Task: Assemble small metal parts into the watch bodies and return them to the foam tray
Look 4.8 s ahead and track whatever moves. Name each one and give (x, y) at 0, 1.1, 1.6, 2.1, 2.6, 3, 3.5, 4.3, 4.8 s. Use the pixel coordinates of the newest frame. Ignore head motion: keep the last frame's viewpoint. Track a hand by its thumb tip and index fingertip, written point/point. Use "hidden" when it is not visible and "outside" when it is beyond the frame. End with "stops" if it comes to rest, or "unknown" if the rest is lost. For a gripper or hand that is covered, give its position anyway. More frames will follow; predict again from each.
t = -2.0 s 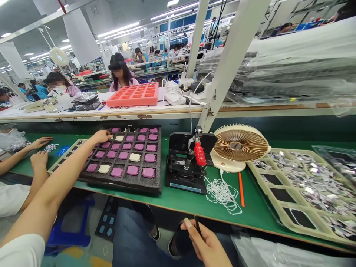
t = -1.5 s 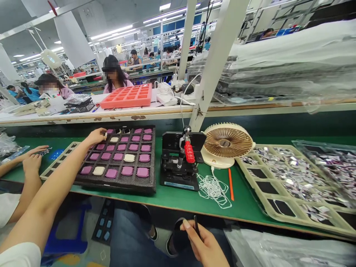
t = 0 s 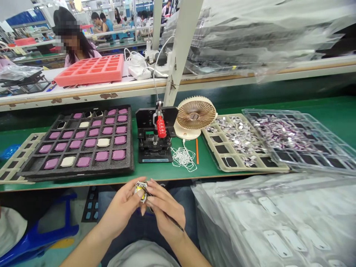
white watch body: (141, 191) (149, 196) (151, 212) (153, 209) (158, 192) (152, 191) (155, 193) (178, 213) (183, 227)
black tweezers: (170, 217) (229, 191) (257, 157) (253, 154) (222, 178) (183, 210) (182, 211) (278, 243) (313, 256)
left hand: (143, 190)/(147, 179) (146, 191)/(150, 184) (150, 205)/(152, 199) (152, 203)/(154, 197) (151, 190)/(155, 183) (147, 194)/(147, 184) (151, 199)/(148, 187) (172, 205)/(175, 200) (182, 220)/(185, 214)
right hand: (151, 203)/(149, 200) (223, 181)/(208, 180) (250, 159)/(258, 158) (247, 155)/(253, 154) (195, 195)/(191, 200) (163, 202)/(160, 203) (162, 202)/(160, 203) (265, 239)/(259, 232) (301, 255)/(299, 253)

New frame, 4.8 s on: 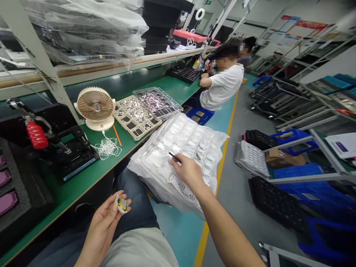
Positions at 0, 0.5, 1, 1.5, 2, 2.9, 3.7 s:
white watch body: (121, 204) (110, 212) (97, 215) (95, 214) (94, 210) (94, 210) (81, 171)
black tweezers: (175, 158) (131, 190) (127, 210) (115, 227) (112, 212) (108, 207) hidden
white watch back cover: hidden (114, 198) (104, 207) (97, 212) (95, 208) (95, 209) (81, 170)
left hand: (117, 201)/(121, 192) (104, 211)/(110, 198) (94, 220)/(97, 202) (96, 221)/(93, 202) (87, 209)/(87, 197) (89, 215)/(94, 205) (79, 176)/(84, 167)
right hand: (173, 161)/(173, 160) (118, 195)/(118, 201) (109, 214)/(105, 210) (107, 218)/(96, 219) (101, 215)/(102, 205) (93, 199)/(101, 212) (43, 131)/(36, 122)

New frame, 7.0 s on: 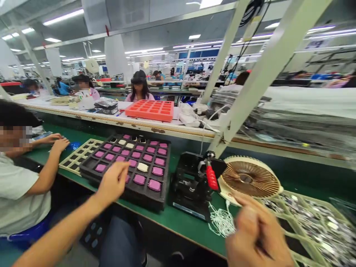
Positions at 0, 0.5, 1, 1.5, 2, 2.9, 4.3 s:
white watch body: (113, 139) (114, 140) (113, 151) (164, 228) (163, 228) (172, 244) outside
black tweezers: hidden hidden (215, 258) outside outside (249, 244) hidden
left hand: (125, 169)/(130, 165) (122, 136)/(120, 134) (115, 149)/(118, 147) (170, 227)/(169, 218) (169, 232)/(167, 220) (175, 239)/(179, 234) (173, 259)/(178, 256)

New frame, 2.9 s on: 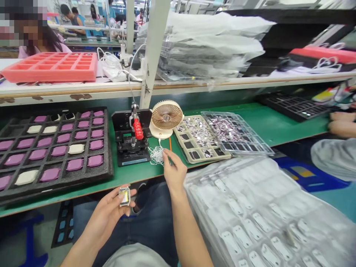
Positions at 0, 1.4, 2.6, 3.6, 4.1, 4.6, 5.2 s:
white watch body: (125, 196) (128, 214) (119, 190) (153, 215) (162, 223) (164, 226) (151, 219)
black tweezers: (170, 160) hidden hidden (195, 223) (228, 184) (232, 182) (172, 209)
left hand: (124, 193)/(128, 185) (127, 206)/(132, 199) (122, 190)/(119, 182) (142, 208)/(144, 197) (151, 213)/(152, 205) (155, 216)/(158, 208) (147, 213)/(152, 204)
right hand: (166, 155)/(165, 152) (200, 138)/(205, 138) (131, 199)/(126, 199) (185, 214)/(183, 209) (222, 188)/(225, 186) (229, 187)/(231, 186) (160, 206)/(156, 211)

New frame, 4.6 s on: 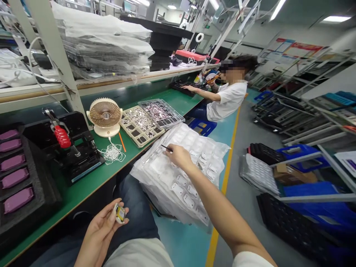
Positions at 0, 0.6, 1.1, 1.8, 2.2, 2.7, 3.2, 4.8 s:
white watch body: (120, 213) (109, 216) (100, 214) (99, 212) (97, 212) (99, 202) (87, 170) hidden
black tweezers: (167, 148) (130, 193) (125, 216) (115, 232) (110, 218) (109, 189) hidden (48, 184)
white watch back cover: hidden (116, 202) (105, 210) (100, 211) (98, 210) (100, 200) (88, 169) hidden
left hand: (116, 209)/(119, 200) (105, 213)/(112, 201) (98, 220)/(98, 204) (98, 218)/(96, 202) (92, 211)/(91, 204) (98, 211)/(98, 199) (87, 173)/(91, 167) (89, 163)/(83, 157)
right hand: (166, 153)/(167, 151) (118, 198)/(118, 204) (112, 218)/(105, 215) (114, 217)/(98, 215) (102, 218)/(104, 216) (98, 195)/(108, 204) (72, 140)/(47, 131) (34, 187)/(22, 177)

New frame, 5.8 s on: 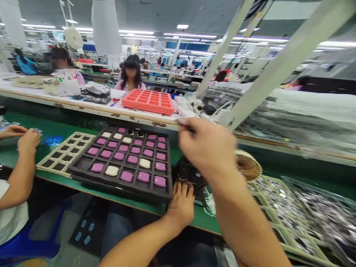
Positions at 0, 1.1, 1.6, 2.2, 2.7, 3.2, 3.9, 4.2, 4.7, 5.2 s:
white watch body: (140, 134) (140, 134) (138, 146) (135, 163) (166, 221) (167, 229) (173, 237) (171, 239) (174, 238) (167, 226)
black tweezers: (187, 128) (268, 222) (246, 243) (223, 264) (228, 249) (232, 237) outside outside outside outside
left hand: (193, 198)/(193, 184) (168, 195)/(177, 191) unknown
right hand: (174, 124)/(176, 126) (252, 205)/(245, 194) outside/(219, 253) (210, 243)/(196, 234) (210, 234)/(199, 242) (237, 228)/(216, 223) (208, 263)/(212, 252) outside/(207, 254) (212, 266)/(218, 261) (240, 243)/(239, 235)

